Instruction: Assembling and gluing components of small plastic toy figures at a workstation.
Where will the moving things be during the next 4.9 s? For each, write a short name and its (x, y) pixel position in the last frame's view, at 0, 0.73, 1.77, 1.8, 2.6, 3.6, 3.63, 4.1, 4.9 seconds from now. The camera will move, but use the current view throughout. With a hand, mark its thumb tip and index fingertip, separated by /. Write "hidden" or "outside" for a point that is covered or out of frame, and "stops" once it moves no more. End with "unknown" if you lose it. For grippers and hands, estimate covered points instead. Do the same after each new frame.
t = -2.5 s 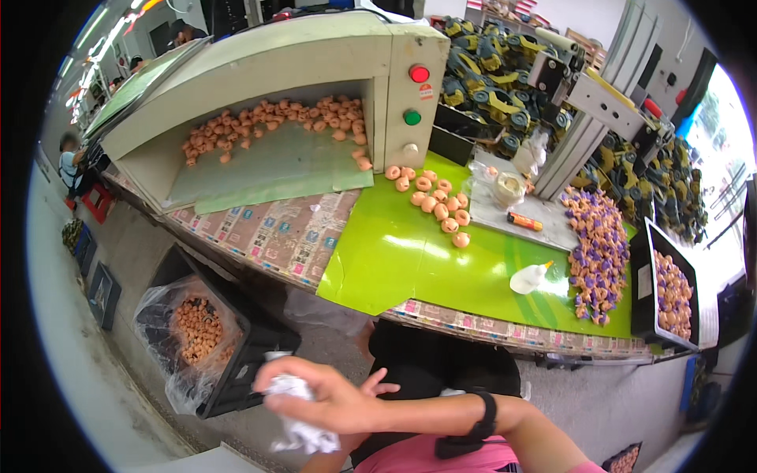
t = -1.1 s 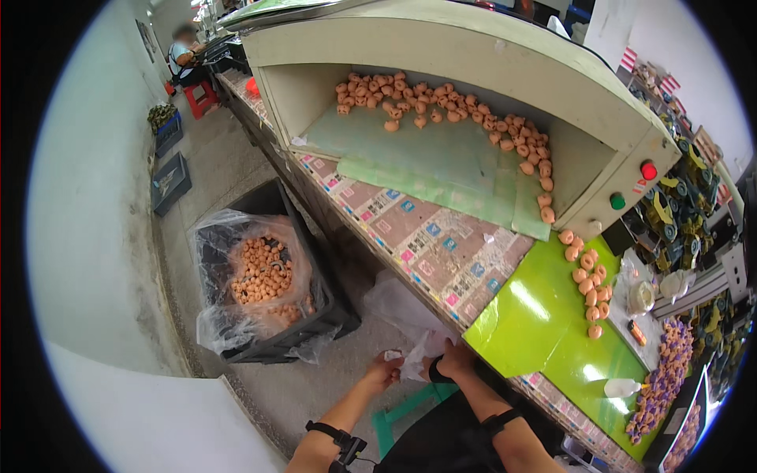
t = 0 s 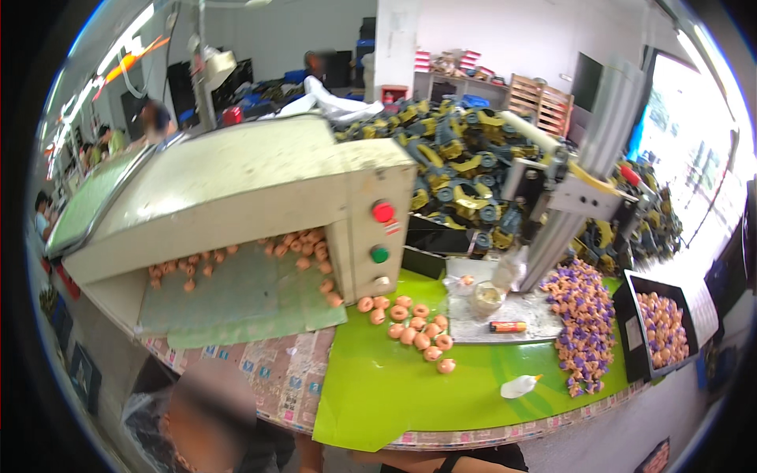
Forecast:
white glue bottle with yellow nozzle: (518, 387) (518, 387) (461, 450) (461, 450) (537, 465) (545, 470) stops
orange lighter: (507, 326) (507, 326) (489, 323) (484, 323) (560, 461) (567, 463) stops
left hand: (312, 426)/(313, 424) (467, 445)/(478, 432) (462, 460)/(463, 455) (463, 460)/(463, 456) (539, 472)/(531, 470) outside stops
right hand: (347, 469)/(343, 459) (526, 413)/(538, 389) (500, 334)/(495, 325) (495, 334)/(490, 327) (568, 451)/(547, 464) (575, 452)/(558, 464) stops

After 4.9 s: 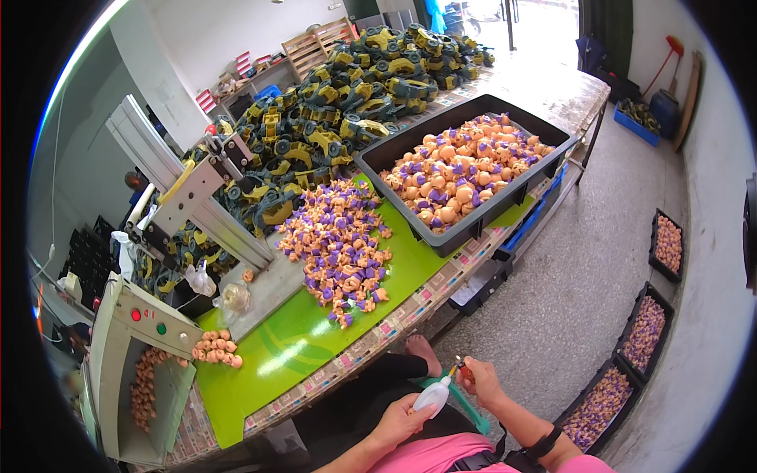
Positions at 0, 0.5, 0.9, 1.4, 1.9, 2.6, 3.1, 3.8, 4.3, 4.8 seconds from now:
white glue bottle with yellow nozzle: (433, 397) (438, 398) (437, 398) (433, 399) (433, 398) (296, 432) (296, 466) (305, 452) stops
orange lighter: (466, 372) (472, 371) (472, 370) (467, 373) (469, 370) (297, 336) (288, 344) stops
translucent plastic bag: hidden hidden hidden hidden hidden (285, 437) (285, 437) (286, 435) (302, 427) (300, 432)
left hand: (436, 406)/(436, 407) (441, 406)/(439, 410) (439, 405)/(437, 409) (436, 405)/(437, 409) (435, 406)/(437, 406) (296, 444)/(309, 432) (305, 472)/(315, 460) (321, 448)/(321, 443) (325, 418)/(324, 416) (325, 434)/(322, 433)
right hand: (469, 358)/(460, 381) (476, 358)/(467, 380) (475, 357)/(468, 378) (470, 358)/(464, 380) (473, 353)/(463, 378) (312, 337)/(295, 321) outside/(288, 466) (303, 456)/(308, 454) (311, 453)/(318, 448) (307, 454)/(311, 448)

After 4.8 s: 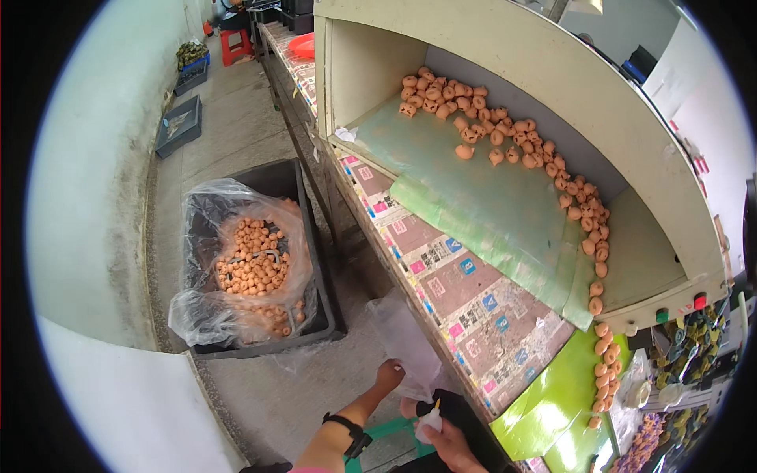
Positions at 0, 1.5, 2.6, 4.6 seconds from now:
translucent plastic bag: (405, 341) (418, 362) stops
left hand: (402, 368)/(401, 362) (419, 407)/(416, 405) (425, 414)/(419, 412) (426, 403)/(415, 408)

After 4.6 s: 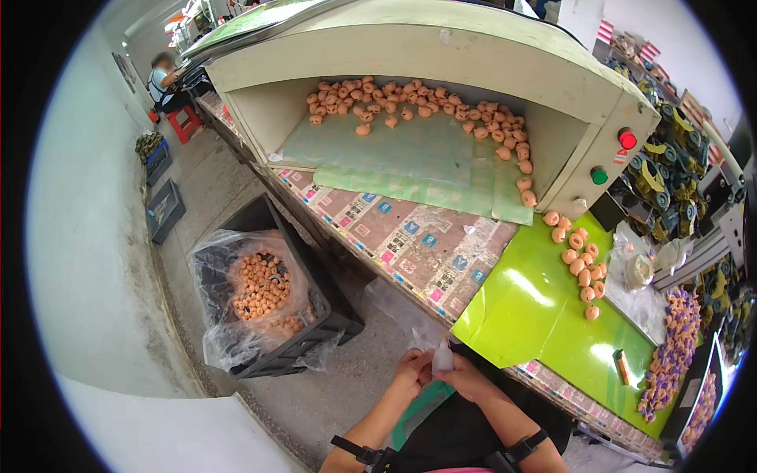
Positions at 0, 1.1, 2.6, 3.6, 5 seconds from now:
white glue bottle with yellow nozzle: (442, 358) (448, 358) (484, 434) (615, 429) (610, 418)
translucent plastic bag: (405, 316) (389, 309) (405, 319) hidden hidden
left hand: (432, 351)/(422, 359) (434, 314)/(432, 304) (398, 357)/(407, 360) (573, 399)/(582, 385) unknown
right hand: (435, 375)/(431, 358) (440, 373)/(442, 351) (507, 404)/(471, 451) (600, 441)/(620, 413) (601, 423)/(612, 415)

